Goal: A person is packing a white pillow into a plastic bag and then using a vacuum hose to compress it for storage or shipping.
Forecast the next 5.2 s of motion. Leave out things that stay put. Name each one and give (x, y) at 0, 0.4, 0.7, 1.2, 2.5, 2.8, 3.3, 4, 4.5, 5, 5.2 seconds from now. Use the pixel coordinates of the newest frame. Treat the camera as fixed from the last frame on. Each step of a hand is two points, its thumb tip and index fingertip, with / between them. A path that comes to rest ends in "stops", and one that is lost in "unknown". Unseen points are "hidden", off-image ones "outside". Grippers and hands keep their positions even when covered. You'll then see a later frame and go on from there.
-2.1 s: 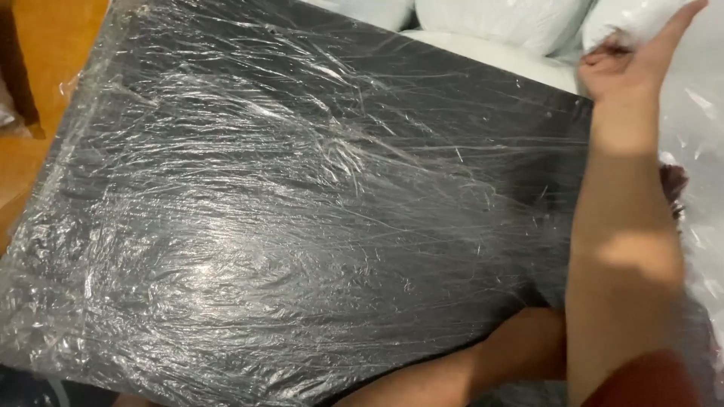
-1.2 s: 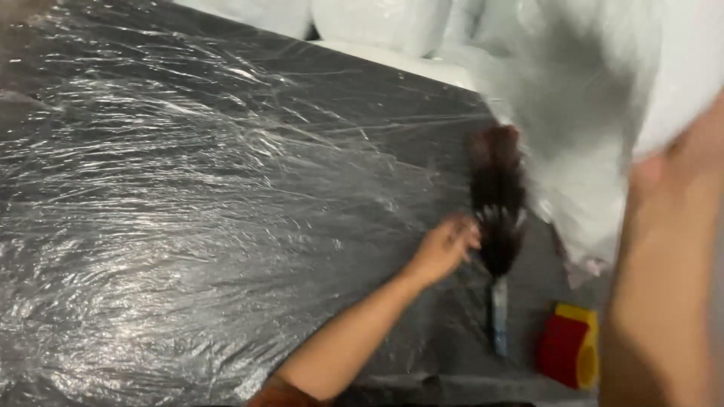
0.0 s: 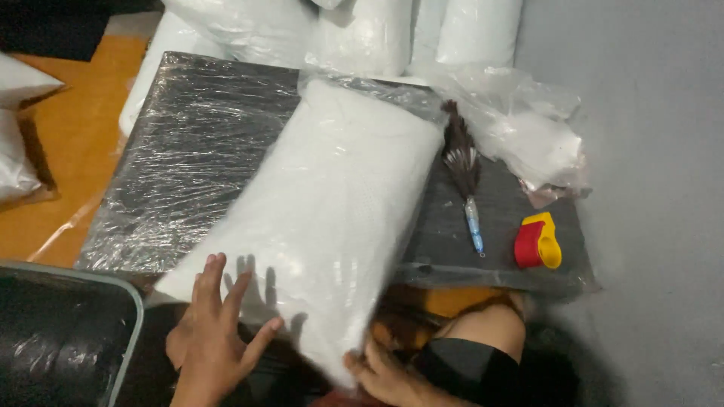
white pillow in clear plastic bag: (322, 220) (276, 221) (259, 211) (289, 223) (279, 240) (283, 234) (281, 238) (277, 242) (280, 241) (283, 244) (291, 241)
left hand: (270, 317)/(242, 270) (253, 337)/(244, 339) (255, 289)/(237, 280) (240, 240)/(192, 227) (283, 238)/(259, 190) (284, 225)/(253, 194) (321, 263)/(284, 203) (319, 266)/(282, 208) (317, 263)/(281, 208) (183, 317)/(134, 299) (174, 375)/(166, 370)
right hand: (357, 358)/(351, 339) (420, 246)/(441, 214) (373, 299)/(393, 259) (395, 275)/(404, 253) (385, 223)/(397, 187) (367, 263)/(382, 224) (392, 221)/(407, 193) (386, 178)/(380, 174) (368, 175)/(380, 165) (446, 205)/(452, 192) (458, 258)/(454, 255)

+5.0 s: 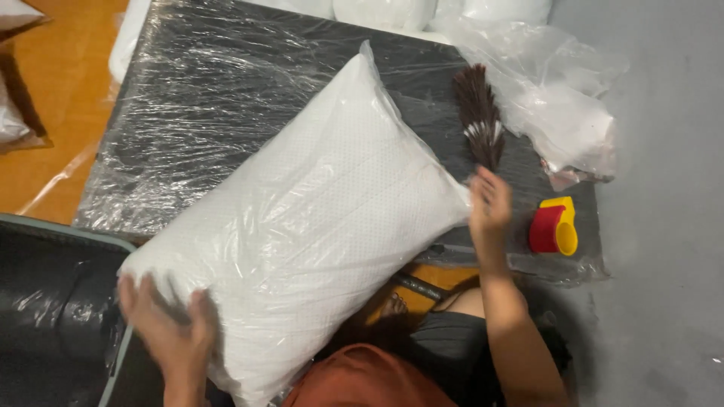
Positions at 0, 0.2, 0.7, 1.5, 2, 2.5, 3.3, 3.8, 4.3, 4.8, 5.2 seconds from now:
white pillow in clear plastic bag: (300, 220) (306, 217) (290, 235) (303, 200) (298, 197) (306, 186) (308, 193) (312, 181) (309, 189) (314, 191) (306, 198)
brown feather duster with blue handle: (483, 136) (483, 136) (483, 136) (483, 136) (483, 136) (483, 136) (483, 136) (483, 141) (462, 115) (239, 171) (385, 91)
left hand: (204, 294)/(152, 275) (190, 349)/(180, 344) (182, 348)/(192, 337) (190, 308)/(166, 291) (213, 282)/(169, 267) (220, 287)/(191, 269) (202, 306)/(194, 290) (233, 293)/(228, 291) (263, 315)/(243, 304) (273, 313)/(249, 303) (272, 320)/(247, 306)
right hand: (476, 188)/(482, 174) (484, 243)/(477, 238) (429, 231)/(417, 229) (439, 144)/(449, 113) (431, 206)/(439, 176) (443, 158)/(450, 152) (422, 268)/(426, 247) (484, 207)/(498, 194) (509, 186)/(516, 172) (390, 241)/(386, 207) (451, 197)/(457, 186)

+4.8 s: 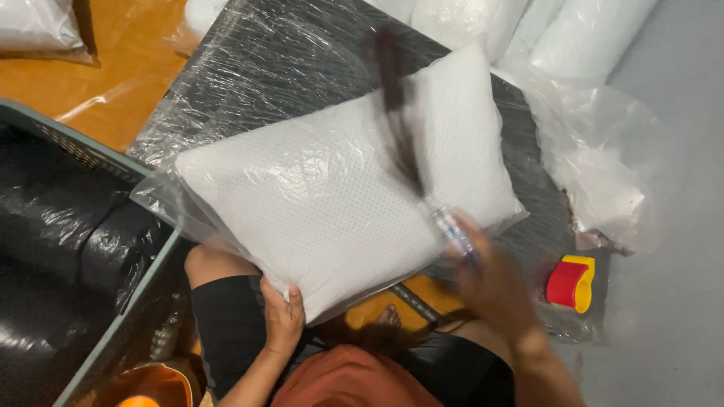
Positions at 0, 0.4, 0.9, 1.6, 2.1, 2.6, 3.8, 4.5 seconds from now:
white pillow in clear plastic bag: (356, 181) (350, 185) (354, 184) (377, 211) (392, 228) (402, 221) (402, 210) (401, 209)
brown feather duster with blue handle: (407, 147) (513, 110) (521, 181) stops
left hand: (294, 288)/(270, 272) (298, 295)/(272, 275) (239, 165)/(202, 143) (335, 260)/(298, 213) (358, 345)/(338, 291) (338, 348)/(318, 318) (379, 246)/(396, 204) (392, 237)/(395, 214)
right hand: (453, 251)/(453, 218) (508, 225)/(513, 216) (489, 243)/(490, 242) (460, 248)/(437, 238) (488, 237)/(505, 217) (437, 183)/(442, 170) (426, 180)/(433, 182) (422, 183)/(429, 184)

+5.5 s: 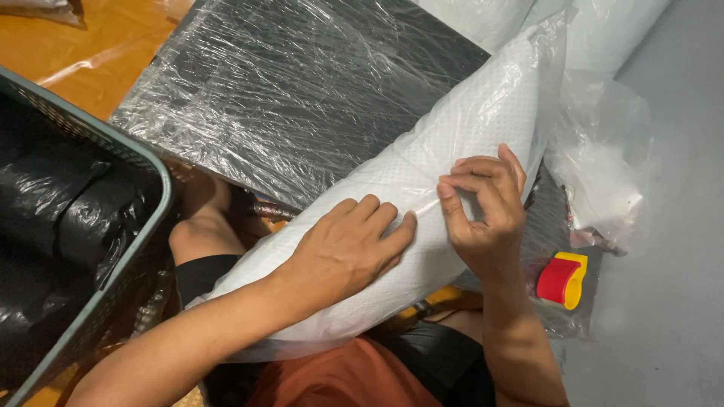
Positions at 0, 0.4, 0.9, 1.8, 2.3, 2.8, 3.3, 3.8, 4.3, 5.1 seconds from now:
white pillow in clear plastic bag: (413, 203) (413, 203) (399, 201) (360, 187) (381, 185) (408, 126) (401, 140) (395, 147) (410, 152) (393, 135)
brown feather duster with blue handle: (526, 192) (526, 192) (526, 192) (526, 192) (526, 192) (526, 192) (516, 194) (521, 183) (374, 230) (403, 185)
left hand: (404, 237)/(411, 218) (407, 230)/(404, 208) (377, 225)/(363, 199) (261, 210)/(241, 211) (286, 185)/(276, 204) (341, 163)/(294, 126) (291, 260)/(243, 245) (353, 255)/(354, 263) (323, 281)/(329, 287) (253, 250)/(259, 256)
right hand: (437, 181)/(443, 183) (438, 179)/(444, 181) (470, 185)/(477, 176) (417, 278)/(412, 264) (460, 271)/(443, 255) (441, 226)/(471, 202) (495, 249)/(516, 246) (509, 248)/(507, 246) (444, 316)/(444, 297) (433, 297)/(445, 270)

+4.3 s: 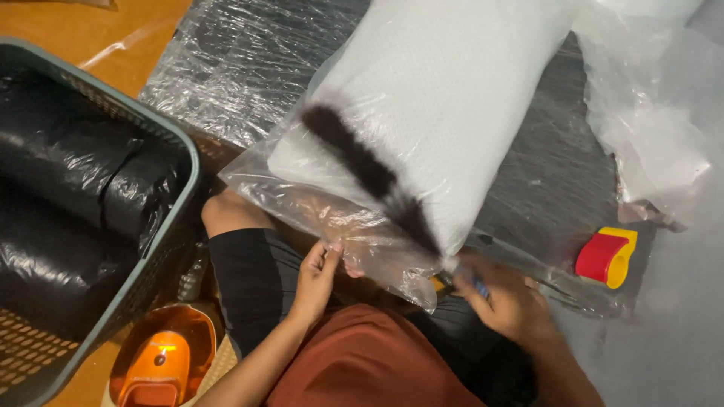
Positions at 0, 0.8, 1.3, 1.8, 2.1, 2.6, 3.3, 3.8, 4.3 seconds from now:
white pillow in clear plastic bag: (424, 113) (407, 95) (398, 94) (390, 88) (402, 92) (406, 85) (396, 93) (395, 85) (401, 97)
brown feather duster with blue handle: (390, 198) (433, 144) (590, 129) (567, 83) (329, 170) (283, 120) (571, 22) (359, 161) (336, 228)
left hand: (340, 249)/(346, 255) (270, 221)/(277, 226) (318, 240)/(327, 235) (321, 240)/(334, 239) (295, 215)/(304, 217) (312, 231)/(320, 238) (317, 233)/(323, 235) (291, 233)/(310, 240) (288, 245)/(299, 249)
right hand: (463, 283)/(464, 264) (451, 263)/(464, 237) (539, 190)/(533, 194) (511, 188)/(510, 187) (418, 228)/(421, 206) (396, 158)/(389, 133) (563, 116)/(580, 105) (419, 264)/(419, 235) (424, 291)/(426, 265)

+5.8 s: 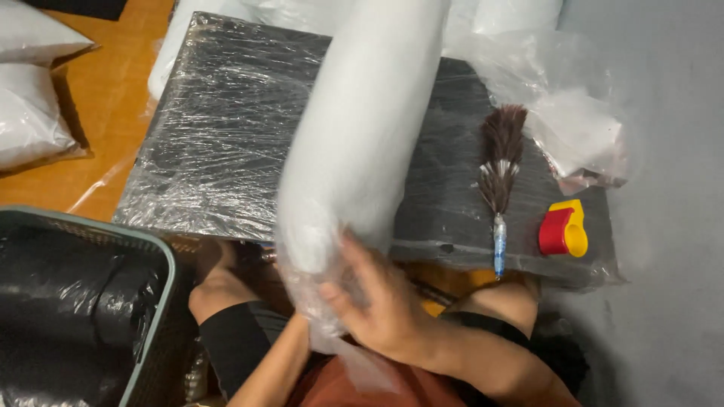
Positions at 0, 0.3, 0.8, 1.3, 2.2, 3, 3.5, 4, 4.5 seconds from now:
white pillow in clear plastic bag: (356, 130) (339, 148) (322, 164) (329, 156) (317, 152) (335, 147) (338, 147) (327, 155) (328, 148)
brown feather duster with blue handle: (499, 181) (499, 181) (485, 162) (376, 156) (300, 248) (371, 171) (355, 128) (379, 39) (251, 162)
left hand: (292, 241)/(285, 235) (290, 267)/(296, 261) (279, 293)/(303, 290) (281, 293)/(299, 301) (183, 279)/(181, 288) (342, 213)/(307, 167) (346, 220)/(308, 177) (344, 222)/(304, 181) (345, 226)/(307, 189)
right hand: (325, 291)/(337, 235) (372, 255)/(364, 226) (489, 228)/(502, 231) (433, 267)/(430, 239) (404, 289)/(403, 257) (436, 230)/(442, 228) (439, 171)/(441, 157) (440, 98)/(447, 87) (354, 152)/(375, 153)

